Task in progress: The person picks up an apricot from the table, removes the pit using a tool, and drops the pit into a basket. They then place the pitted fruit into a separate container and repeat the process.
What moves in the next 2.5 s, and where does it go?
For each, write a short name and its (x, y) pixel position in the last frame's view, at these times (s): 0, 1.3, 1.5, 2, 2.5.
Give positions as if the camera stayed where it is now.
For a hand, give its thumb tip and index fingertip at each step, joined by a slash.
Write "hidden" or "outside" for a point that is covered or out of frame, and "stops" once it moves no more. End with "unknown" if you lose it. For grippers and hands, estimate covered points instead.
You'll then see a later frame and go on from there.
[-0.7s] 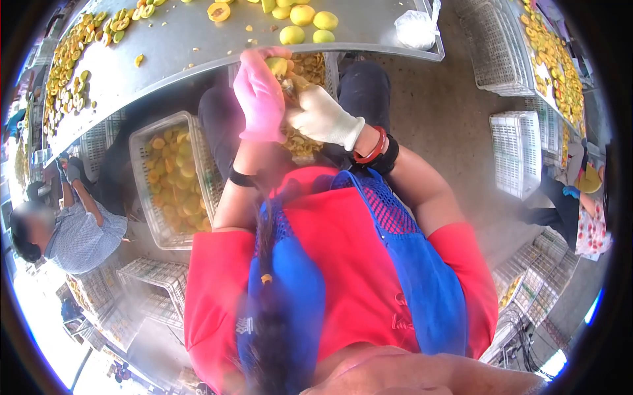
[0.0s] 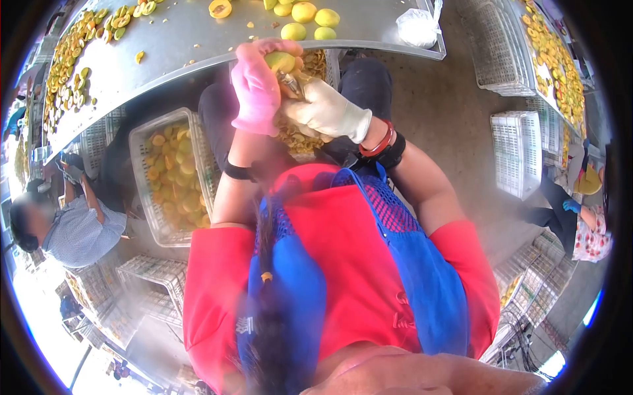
small metal pitting tool: (292, 86) (294, 101) (290, 108) (299, 89) (280, 57)
orange apricot half: (220, 9) (220, 9) (220, 9) (224, 10) (242, 33)
left hand: (245, 44)/(290, 52) (153, 127)/(150, 132) (172, 56)/(165, 55) (223, 15)/(216, 5) (242, 22)/(246, 20)
right hand: (285, 106)/(278, 95) (284, 116)/(286, 116) (285, 117)/(288, 118) (295, 103)/(299, 104) (270, 74)/(273, 75)

